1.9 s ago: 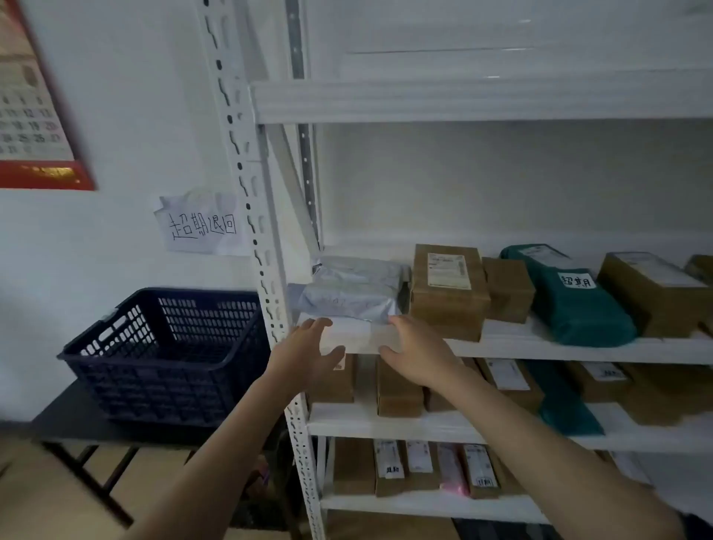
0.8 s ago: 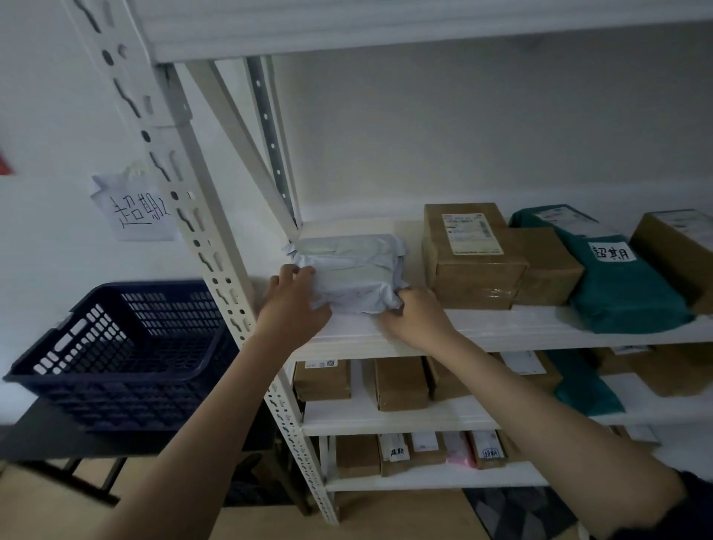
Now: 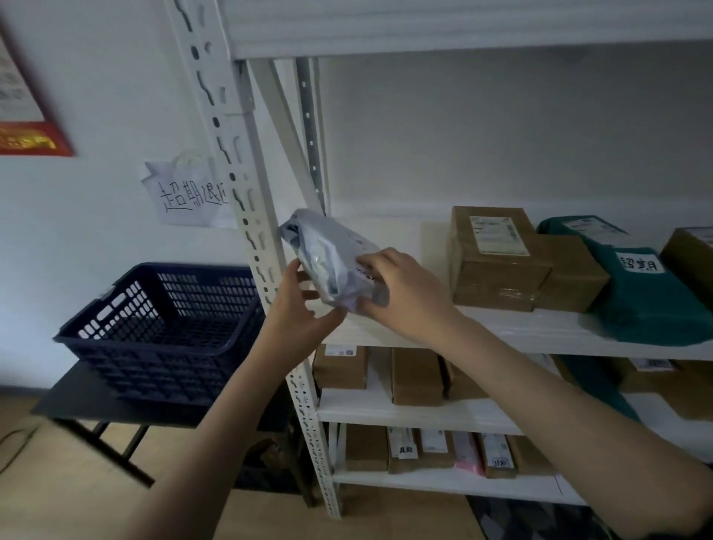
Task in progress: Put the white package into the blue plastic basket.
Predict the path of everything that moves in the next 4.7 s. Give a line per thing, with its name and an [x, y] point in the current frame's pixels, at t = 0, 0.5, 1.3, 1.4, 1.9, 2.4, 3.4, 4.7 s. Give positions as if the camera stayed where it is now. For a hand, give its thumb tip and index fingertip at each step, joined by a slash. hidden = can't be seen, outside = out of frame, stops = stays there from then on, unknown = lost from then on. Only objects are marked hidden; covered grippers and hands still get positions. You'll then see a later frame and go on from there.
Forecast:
white plastic mailer package: [332, 258] [354, 290] [395, 252] [396, 254] [293, 341] [83, 434] [105, 302] [232, 326]
left hand: [352, 302]/[320, 263] [338, 341]/[318, 304] [377, 304]/[350, 269] [380, 307]/[354, 271] [276, 417]/[233, 382] [71, 526]/[14, 510] [87, 335]/[70, 318] [210, 339]/[213, 337]
right hand: [350, 300]/[359, 256] [393, 314]/[404, 275] [434, 306]/[454, 283] [437, 308]/[457, 283] [348, 405]/[364, 361] [163, 473]/[184, 416] [133, 327]/[151, 307] [239, 345]/[248, 342]

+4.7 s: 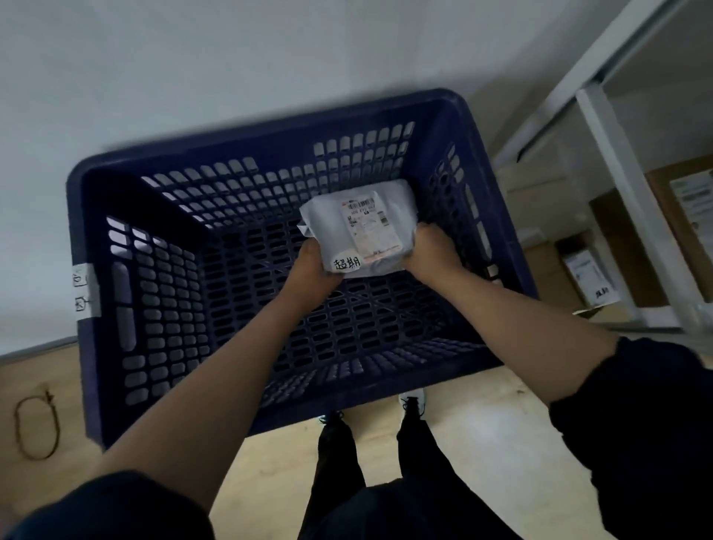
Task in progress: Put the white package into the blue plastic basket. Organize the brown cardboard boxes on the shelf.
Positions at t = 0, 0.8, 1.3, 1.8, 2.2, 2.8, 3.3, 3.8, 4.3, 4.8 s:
white plastic mailer package: [361, 229] [393, 264] stops
left hand: [345, 269]/[337, 259] [329, 284]/[298, 244] [353, 372]/[300, 318] [495, 518]/[434, 437] outside outside outside outside unknown
right hand: [401, 260]/[410, 249] [408, 262]/[412, 228] [453, 336]/[454, 290] [607, 501]/[607, 442] outside outside outside outside outside outside

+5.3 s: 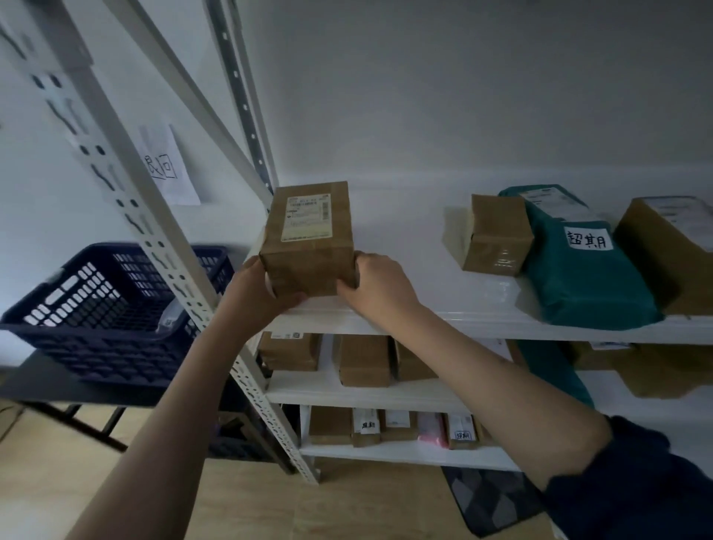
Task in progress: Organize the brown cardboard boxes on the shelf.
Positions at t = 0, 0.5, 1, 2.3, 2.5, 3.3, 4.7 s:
large brown cardboard box: [309, 237] [294, 234] stops
small brown cardboard box: [497, 234] [497, 234] [497, 234] [518, 270] [505, 266] [439, 262] [421, 262]
left hand: [306, 294]/[285, 257] [273, 303]/[245, 278] [402, 312]/[393, 294] [499, 301]/[481, 255] [495, 298]/[485, 261] [424, 303]/[404, 249] [416, 300]/[400, 281]
right hand: [334, 279]/[351, 275] [369, 284]/[383, 267] [505, 297]/[524, 299] [528, 316]/[536, 289] [515, 307]/[525, 280] [462, 309]/[470, 275] [440, 302]/[447, 299]

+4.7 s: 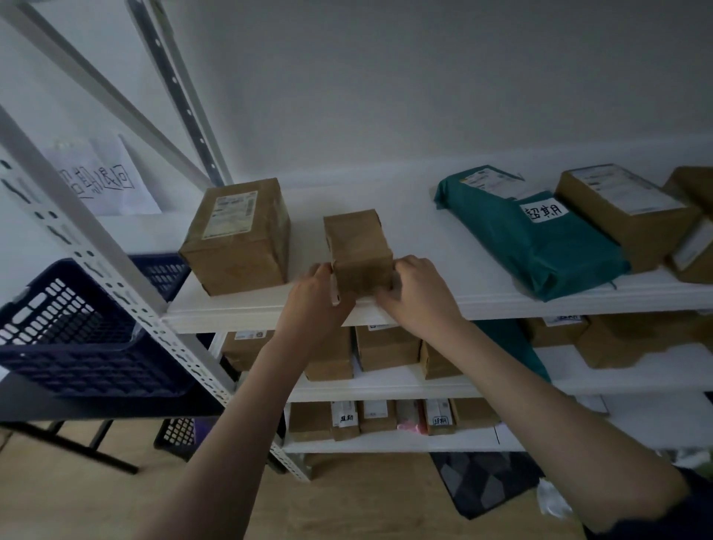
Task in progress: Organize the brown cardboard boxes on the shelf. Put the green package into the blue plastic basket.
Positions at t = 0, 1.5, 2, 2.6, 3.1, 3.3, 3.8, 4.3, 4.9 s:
small brown cardboard box: [359, 253] [346, 215] [375, 226] [305, 244] stops
green plastic mailer package: [533, 230] [533, 230] [533, 230] [533, 230] [533, 230] [533, 230] [533, 230] [487, 242] [457, 246]
left hand: [354, 290]/[340, 273] [348, 267]/[331, 228] [376, 277]/[362, 235] [309, 283]/[298, 268] [349, 302]/[342, 295] [418, 297]/[408, 280] [536, 309]/[509, 270] [488, 310]/[469, 289] [467, 314]/[439, 263]
right hand: [378, 290]/[386, 287] [354, 266]/[359, 226] [381, 274]/[383, 232] [314, 278]/[322, 251] [433, 283]/[439, 252] [553, 256]/[562, 236] [608, 286]/[614, 282] [510, 312]/[520, 297] [471, 314]/[477, 278]

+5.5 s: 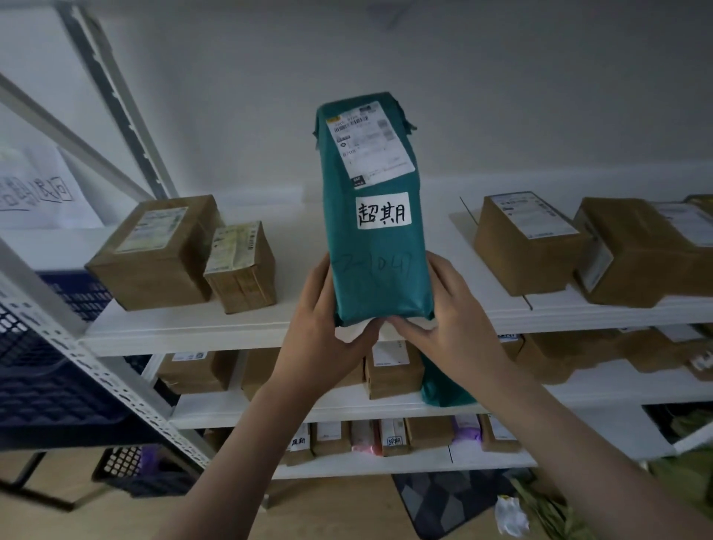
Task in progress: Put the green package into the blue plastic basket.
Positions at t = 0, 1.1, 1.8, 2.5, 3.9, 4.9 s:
green plastic mailer package: [373, 209] [15, 399] outside outside outside [31, 354]
left hand: [383, 314]/[354, 261] outside outside outside outside outside/[10, 353]
right hand: [385, 314]/[407, 258] outside/[49, 457] outside outside outside [7, 377]/[40, 361]

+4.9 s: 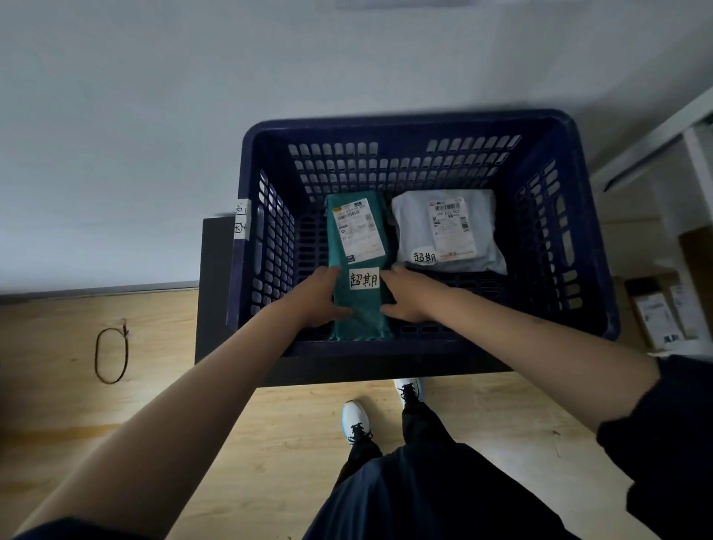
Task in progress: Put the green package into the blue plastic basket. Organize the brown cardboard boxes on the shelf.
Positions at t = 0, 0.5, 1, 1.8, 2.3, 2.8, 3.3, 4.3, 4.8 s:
green plastic mailer package: [359, 265] [365, 245] [365, 245] [365, 245] [365, 245] [365, 245] hidden hidden hidden
left hand: [352, 314]/[342, 270] [318, 291]/[300, 235] [331, 291]/[310, 226] outside outside outside outside outside unknown
right hand: [379, 310]/[381, 276] [382, 277]/[387, 229] [443, 280]/[451, 235] outside outside outside outside outside unknown

